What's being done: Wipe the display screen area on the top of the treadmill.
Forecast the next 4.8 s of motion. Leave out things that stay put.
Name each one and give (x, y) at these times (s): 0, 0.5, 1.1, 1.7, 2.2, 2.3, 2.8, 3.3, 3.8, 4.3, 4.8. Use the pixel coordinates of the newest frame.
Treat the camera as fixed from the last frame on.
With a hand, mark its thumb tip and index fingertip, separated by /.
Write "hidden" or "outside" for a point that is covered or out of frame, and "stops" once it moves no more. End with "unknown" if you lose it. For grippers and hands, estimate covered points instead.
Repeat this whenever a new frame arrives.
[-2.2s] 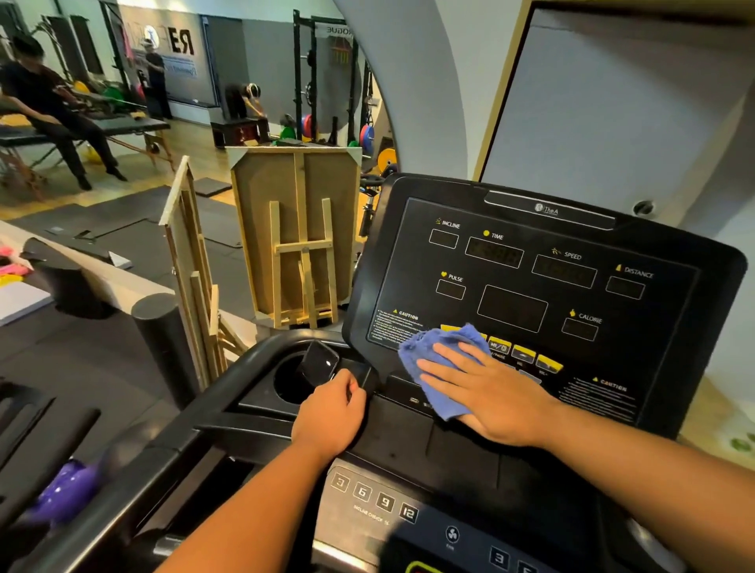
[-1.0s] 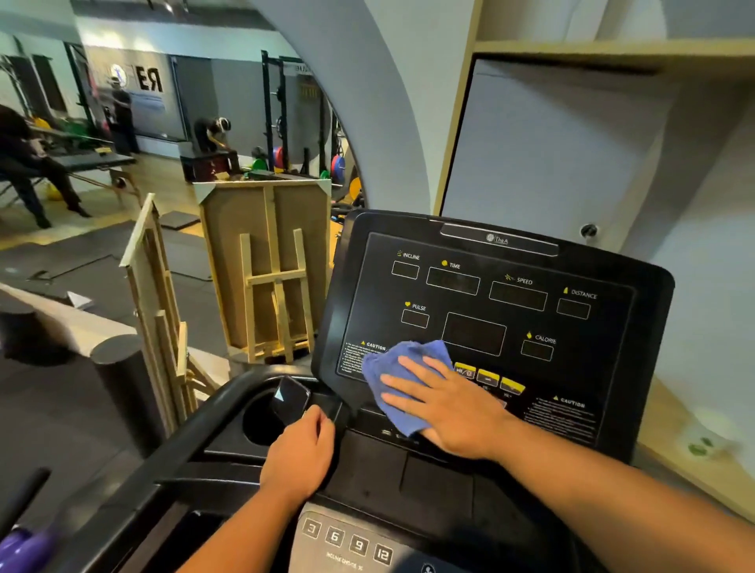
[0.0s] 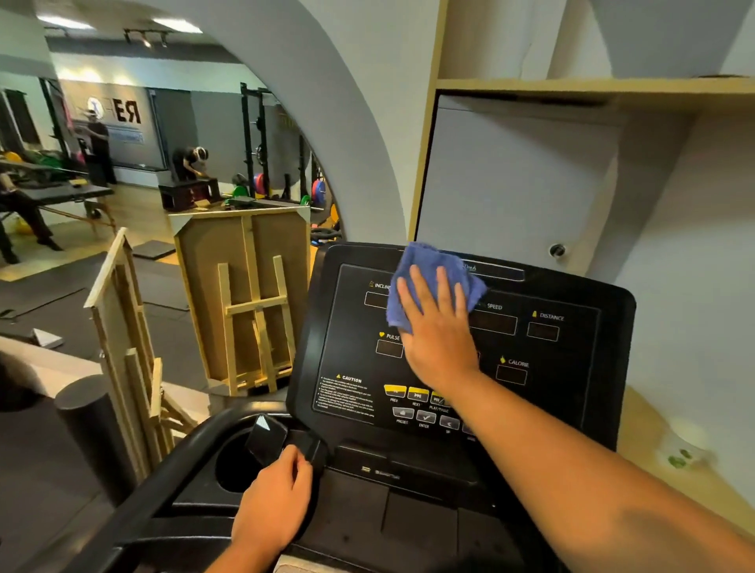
blue towel: (433, 284) (568, 295) (620, 331) (578, 332) (505, 346) (446, 394) (408, 413) (371, 350) (474, 450) (501, 461) (583, 439)
right hand: (406, 325)/(408, 280) (508, 312)/(534, 277) (555, 344)/(587, 311) (527, 368)/(540, 323) (466, 397)/(463, 346) (447, 435)/(424, 389) (414, 451)/(386, 412) (371, 408)/(348, 369) (480, 488)/(450, 452) (518, 501)/(486, 459) (564, 496)/(547, 434)

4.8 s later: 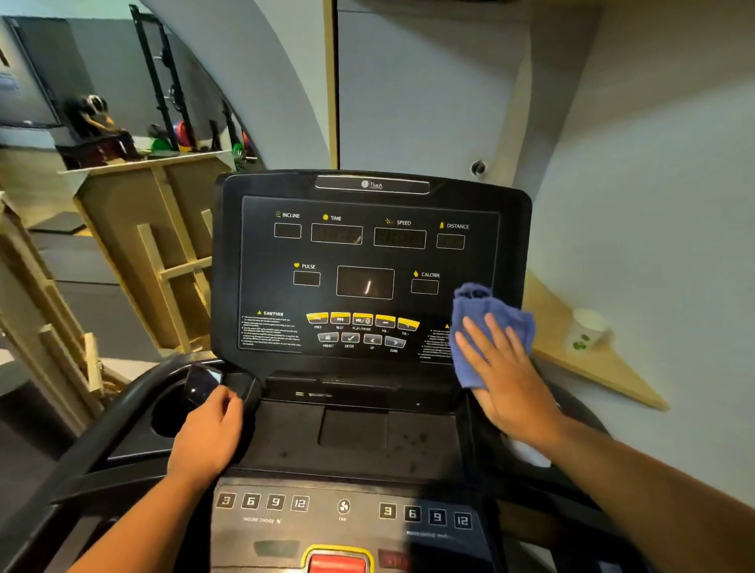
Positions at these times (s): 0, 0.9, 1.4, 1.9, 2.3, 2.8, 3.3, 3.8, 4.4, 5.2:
blue towel: (490, 333) (418, 362) (256, 322) (234, 264) (245, 259) (423, 232) (417, 242) (262, 267) (486, 289) (276, 331)
right hand: (475, 383)/(459, 335) (424, 395)/(390, 370) (265, 354)/(241, 327) (237, 297)/(215, 263) (257, 292)/(226, 255) (400, 272)/(399, 226) (377, 261)/(407, 223) (259, 311)/(234, 266) (455, 324)/(467, 277) (274, 371)/(249, 332)

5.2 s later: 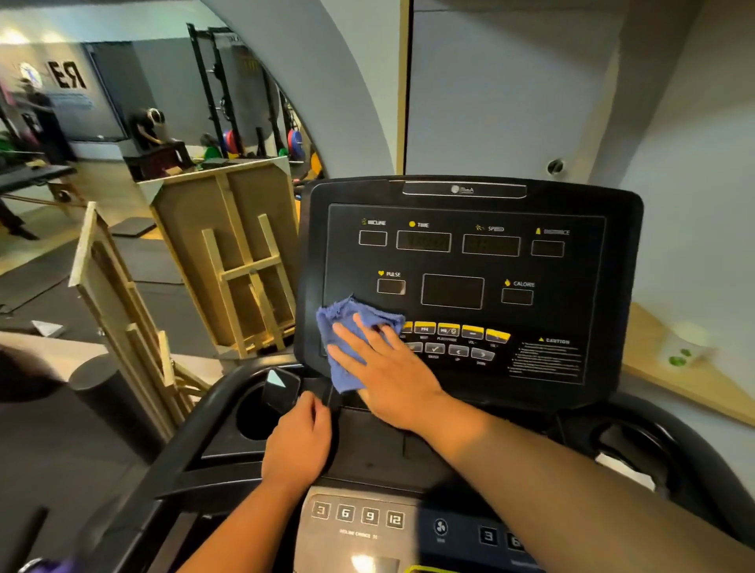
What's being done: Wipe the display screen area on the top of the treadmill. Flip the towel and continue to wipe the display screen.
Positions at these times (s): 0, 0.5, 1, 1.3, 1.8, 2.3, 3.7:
blue towel: (357, 339) (546, 373) (603, 467) (555, 528) (425, 531) (404, 515) (403, 463)
left hand: (319, 403)/(320, 422) (321, 406)/(326, 424) (397, 403)/(409, 408) (512, 491)/(517, 488) (367, 479)/(389, 459) (346, 473)/(371, 441) (336, 439)/(354, 412)
right hand: (356, 380)/(332, 340) (535, 414)/(513, 366) (640, 413)/(611, 409) (580, 450)/(531, 436) (526, 497)/(496, 425) (494, 473)/(467, 459) (472, 476)/(448, 457)

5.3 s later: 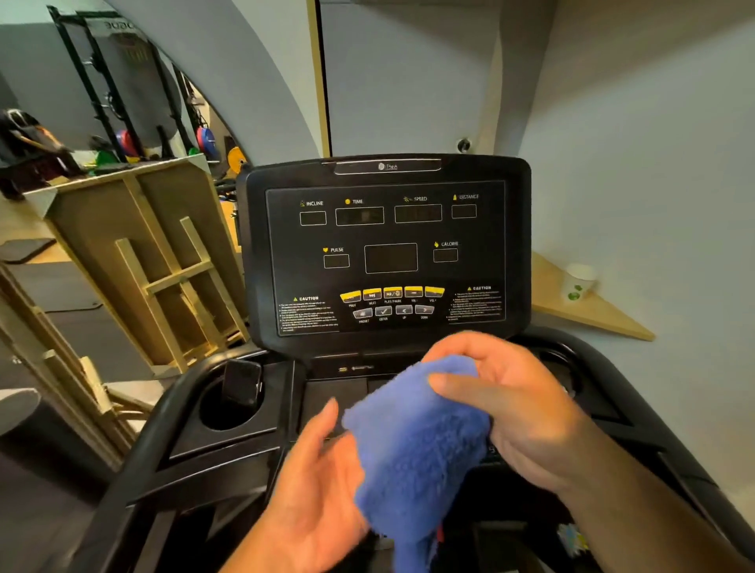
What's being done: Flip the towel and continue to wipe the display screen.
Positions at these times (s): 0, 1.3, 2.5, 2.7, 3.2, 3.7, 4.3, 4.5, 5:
blue towel: (415, 447) hidden hidden hidden (317, 197) (284, 195) (319, 219) (325, 191) (326, 232)

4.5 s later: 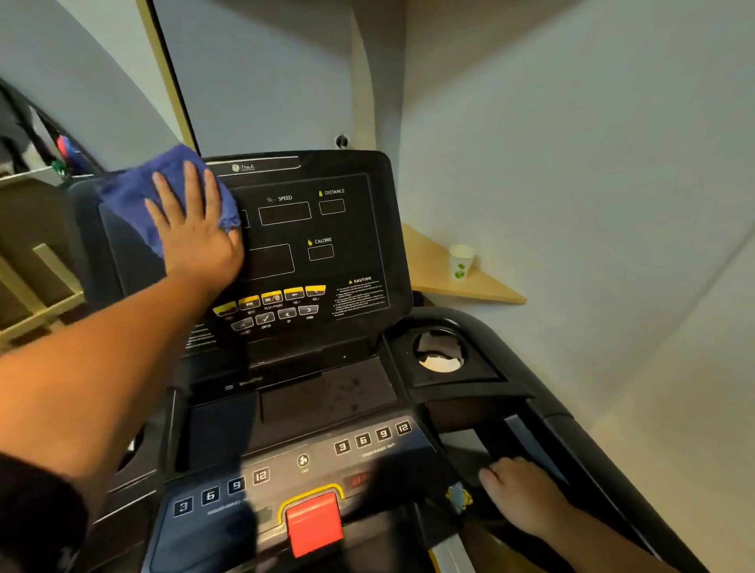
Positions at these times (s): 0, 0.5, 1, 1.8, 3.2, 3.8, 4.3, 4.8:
blue towel: (171, 198) (181, 243) (281, 253) (344, 247) (332, 300) (299, 313) (260, 266) (280, 204)
left hand: (230, 222)/(206, 175) (221, 285)/(225, 237) (310, 288)/(311, 241) (358, 280)/(366, 240) (330, 338)/(357, 316) (302, 351)/(328, 323) (292, 297)/(293, 258) (300, 245)/(313, 210)
right hand: (479, 465)/(504, 499) (468, 451)/(485, 475) (429, 368)/(431, 369) (425, 367)/(425, 367) (427, 365)/(433, 381) stops

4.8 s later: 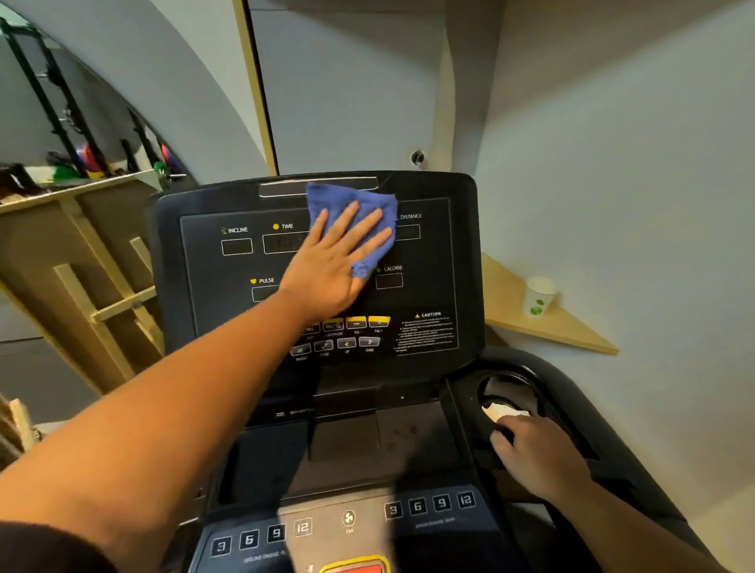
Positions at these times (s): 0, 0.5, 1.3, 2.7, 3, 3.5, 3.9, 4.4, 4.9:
blue towel: (353, 227) (445, 231) (408, 300) (263, 254) (202, 265) (236, 343) (334, 341) (407, 293) (431, 237)
left hand: (369, 272)/(387, 235) (457, 275)/(474, 241) (409, 342)/(432, 308) (286, 297)/(298, 251) (258, 286)/(232, 248) (284, 361)/(257, 327) (382, 356)/(347, 323) (423, 337)/(429, 290) (448, 277)/(452, 236)
right hand: (496, 427)/(496, 437) (496, 423)/(488, 406) (497, 422)/(493, 420) (494, 428)/(497, 445) (494, 427)/(497, 445) (495, 428)/(497, 446) (497, 430)/(501, 450) (495, 427)/(499, 445) (493, 424)/(495, 438)

